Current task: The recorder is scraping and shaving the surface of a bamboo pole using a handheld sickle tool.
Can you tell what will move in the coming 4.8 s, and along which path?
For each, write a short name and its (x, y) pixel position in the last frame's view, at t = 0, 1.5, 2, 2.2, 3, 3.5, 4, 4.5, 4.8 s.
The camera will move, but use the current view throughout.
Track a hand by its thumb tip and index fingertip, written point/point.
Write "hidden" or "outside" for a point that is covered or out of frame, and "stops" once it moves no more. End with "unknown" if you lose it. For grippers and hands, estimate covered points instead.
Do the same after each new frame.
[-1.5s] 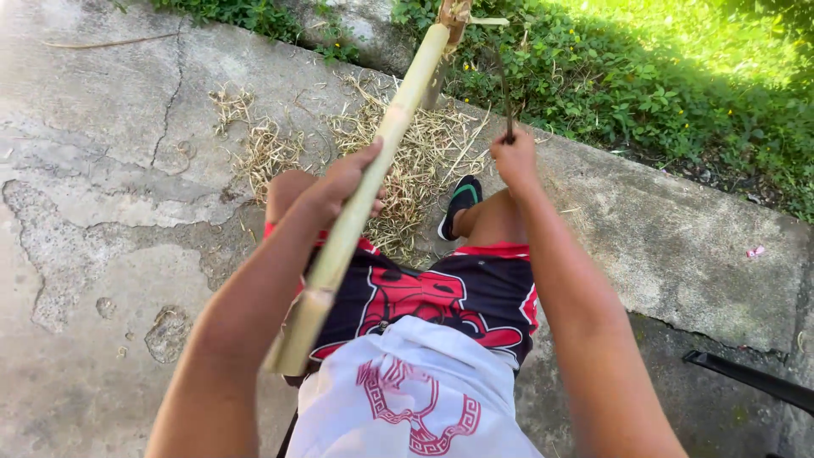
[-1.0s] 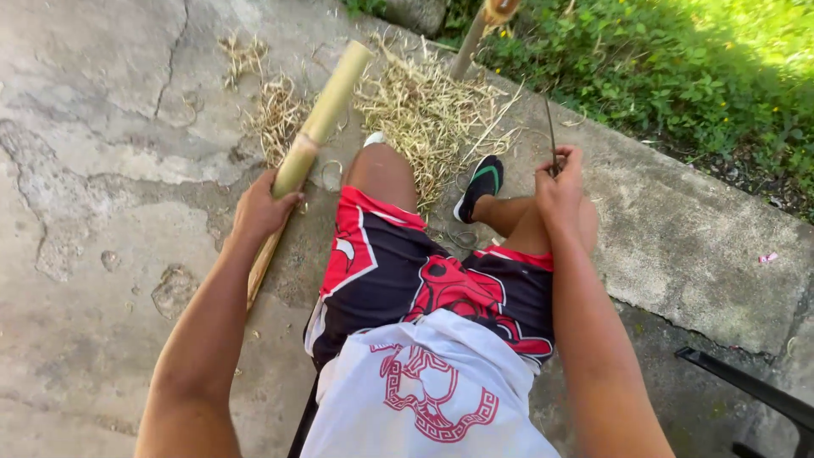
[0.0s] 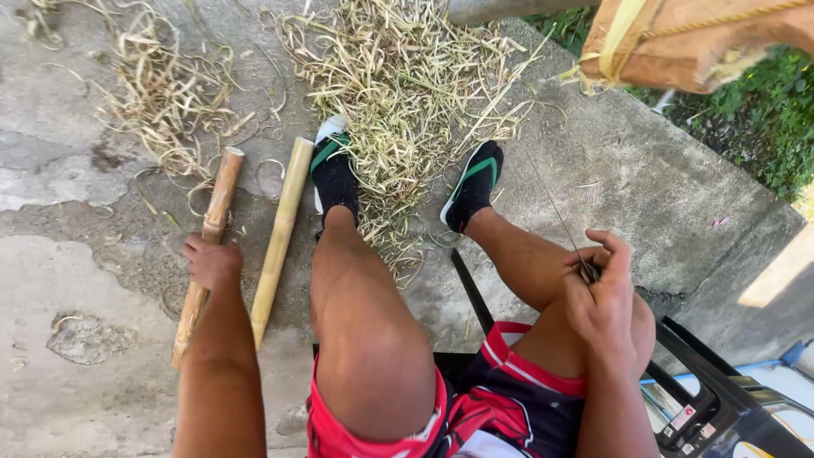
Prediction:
brown bamboo pole: (207, 257) (306, 272) outside outside (445, 377) (475, 339) (476, 293) (505, 317) (505, 317)
curved sickle: (576, 251) (582, 259) (585, 262) (586, 254) (587, 249) (577, 248) (695, 278) (790, 286) (740, 119)
left hand: (232, 242)/(194, 242) (382, 433)/(373, 394) outside outside (522, 422)/(482, 382) (530, 328)/(489, 311) (507, 270)/(458, 250) (675, 153)/(614, 135) (688, 78)/(679, 13)
right hand: (573, 269)/(596, 234) (551, 295)/(580, 270) (556, 293)/(578, 269) (558, 283)/(576, 259) (558, 282)/(579, 260) (549, 283)/(570, 262) (665, 312)/(674, 303) (766, 291)/(805, 264) (719, 147)/(683, 167)

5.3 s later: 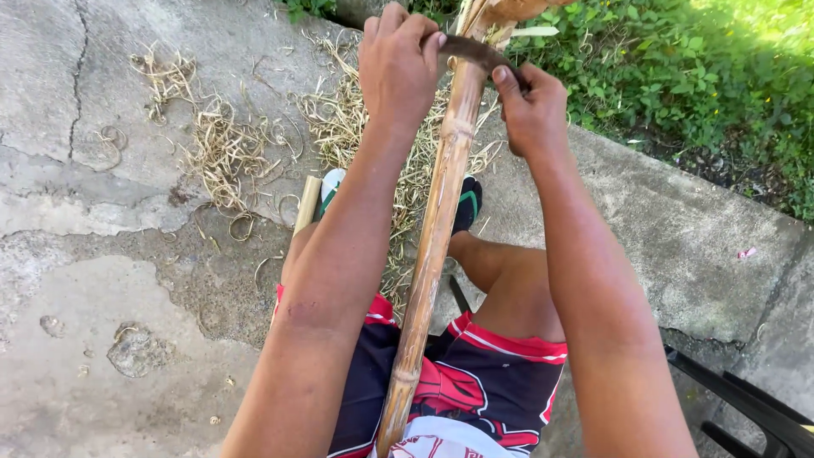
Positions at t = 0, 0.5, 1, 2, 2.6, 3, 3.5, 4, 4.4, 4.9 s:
curved sickle: (481, 53) (481, 48) (479, 54) (468, 121) (494, 47) (485, 86) (484, 75) (486, 57) (466, 119) (480, 47)
left hand: (443, 33)/(434, 33) (441, 27)/(426, 31) (435, 32)/(425, 34) (427, 108)/(414, 113) (452, 25)/(433, 30) (449, 68)/(433, 75) (452, 52)/(436, 58) (454, 33)/(437, 29) (424, 102)/(420, 94) (438, 31)/(425, 33)
right hand: (498, 70)/(502, 95) (494, 64)/(501, 90) (494, 65)/(509, 85) (484, 131)/(487, 150) (503, 61)/(513, 85) (497, 98)/(503, 118) (495, 90)/(497, 110) (496, 74)/(501, 96) (478, 130)/(480, 149) (495, 61)/(510, 81)

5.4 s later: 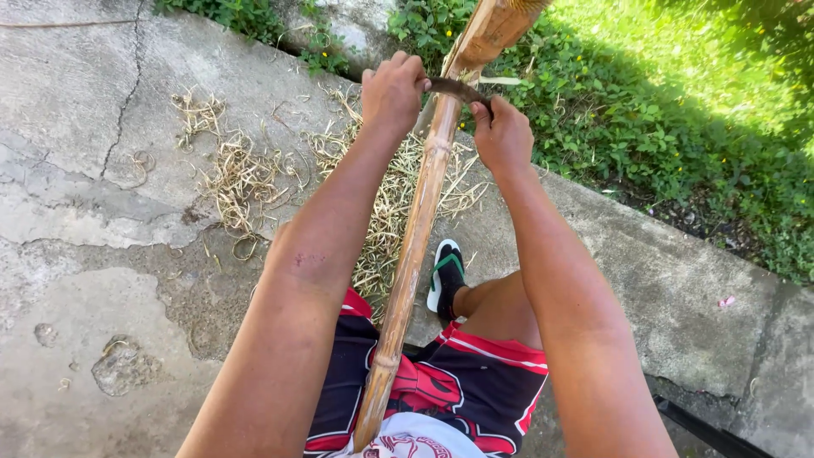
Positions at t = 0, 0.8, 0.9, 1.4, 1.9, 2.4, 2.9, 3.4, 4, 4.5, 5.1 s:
curved sickle: (462, 90) (445, 157) (441, 181) (459, 93) (459, 107) (451, 146) (458, 99) (450, 133) (460, 98) (448, 135) (433, 145)
left hand: (431, 80)/(419, 83) (407, 152)/(399, 152) (402, 180)/(396, 183) (429, 74)/(419, 80) (432, 85)/(423, 97) (422, 128)/(411, 133) (439, 74)/(421, 78) (422, 110)/(405, 121) (436, 75)/(420, 76) (419, 116)/(403, 122) (431, 244)/(416, 241)
right hand: (475, 105)/(487, 119) (461, 168)/(473, 185) (457, 186)/(467, 202) (472, 107)/(478, 117) (468, 122)/(473, 140) (459, 159)/(460, 175) (465, 113)/(463, 131) (457, 146)/(460, 164) (468, 111)/(472, 129) (460, 146)/(464, 162) (449, 164)/(447, 183)

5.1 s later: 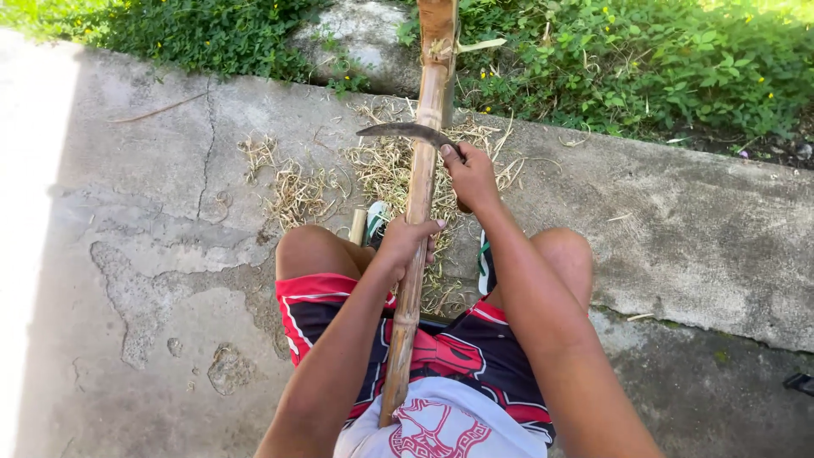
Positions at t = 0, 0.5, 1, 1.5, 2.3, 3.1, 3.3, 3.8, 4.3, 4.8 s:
brown bamboo pole: (413, 244) (413, 239) (413, 239) (413, 239) (413, 239) (413, 239) (413, 239) (413, 239) (412, 252) (370, 246)
curved sickle: (427, 134) (442, 94) (444, 85) (440, 135) (446, 87) (439, 146) (442, 98) (442, 104) (433, 157) (449, 154)
left hand: (442, 225)/(431, 226) (406, 110)/(390, 78) (413, 74)/(406, 84) (408, 124)/(398, 136) (416, 68)/(408, 75) (408, 134)/(395, 142) (410, 86)/(401, 92) (409, 95)/(399, 108) (418, 243)/(370, 206) (381, 273)/(382, 257)
right hand: (444, 147)/(450, 166) (459, 103)/(471, 117) (458, 93)/(472, 107) (455, 144)/(463, 161) (458, 100)/(467, 119) (452, 150)/(463, 165) (456, 109)/(469, 122) (453, 111)/(466, 126) (452, 172)/(457, 187) (472, 174)/(472, 191)

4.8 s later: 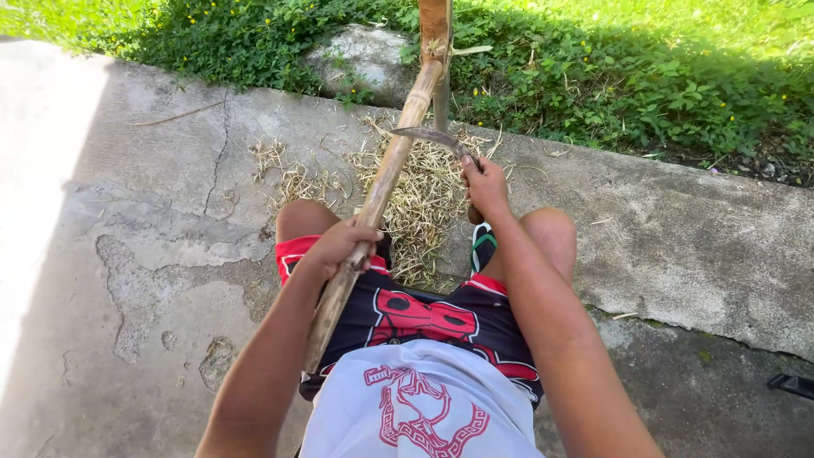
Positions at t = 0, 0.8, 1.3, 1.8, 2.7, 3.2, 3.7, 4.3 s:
brown bamboo pole: (370, 216) (418, 210) stops
curved sickle: (445, 140) (447, 124) (452, 83) (448, 100) (448, 84) (443, 135) (454, 88) (453, 96)
left hand: (380, 234)/(381, 225) (414, 148)/(403, 126) (425, 69)/(423, 70) (420, 90)/(415, 92) (418, 82)/(413, 83) (413, 134)/(408, 140) (428, 74)/(425, 73) (428, 87)/(420, 87)
right hand: (465, 158)/(465, 175) (462, 137)/(465, 153) (460, 92)/(468, 106) (457, 109)/(466, 122) (456, 87)/(472, 97) (453, 139)/(465, 154) (462, 103)/(467, 118) (463, 106)/(467, 122)

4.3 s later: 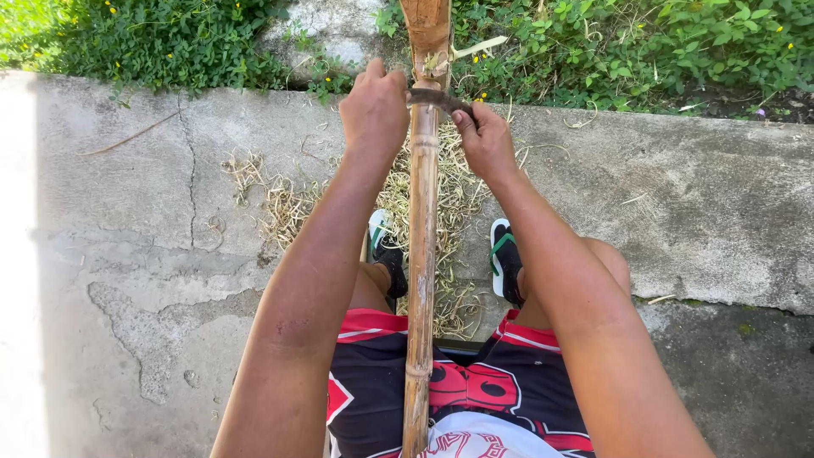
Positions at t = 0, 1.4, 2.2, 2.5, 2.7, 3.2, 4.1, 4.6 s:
curved sickle: (441, 99) (438, 129) (444, 149) (441, 121) (445, 116) (446, 157) (443, 120) (450, 196)
left hand: (407, 94)/(397, 94) (399, 129)/(396, 126) (402, 148)/(401, 155) (406, 122)/(402, 123) (409, 115)/(405, 117) (411, 153)/(408, 161) (409, 118)/(402, 126) (414, 193)/(409, 200)
right hand: (456, 111)/(464, 126) (452, 139)/(467, 154) (458, 156)/(472, 168) (460, 127)/(478, 138) (461, 125)/(483, 138) (463, 169)/(480, 182) (457, 131)/(478, 140) (467, 206)/(486, 214)

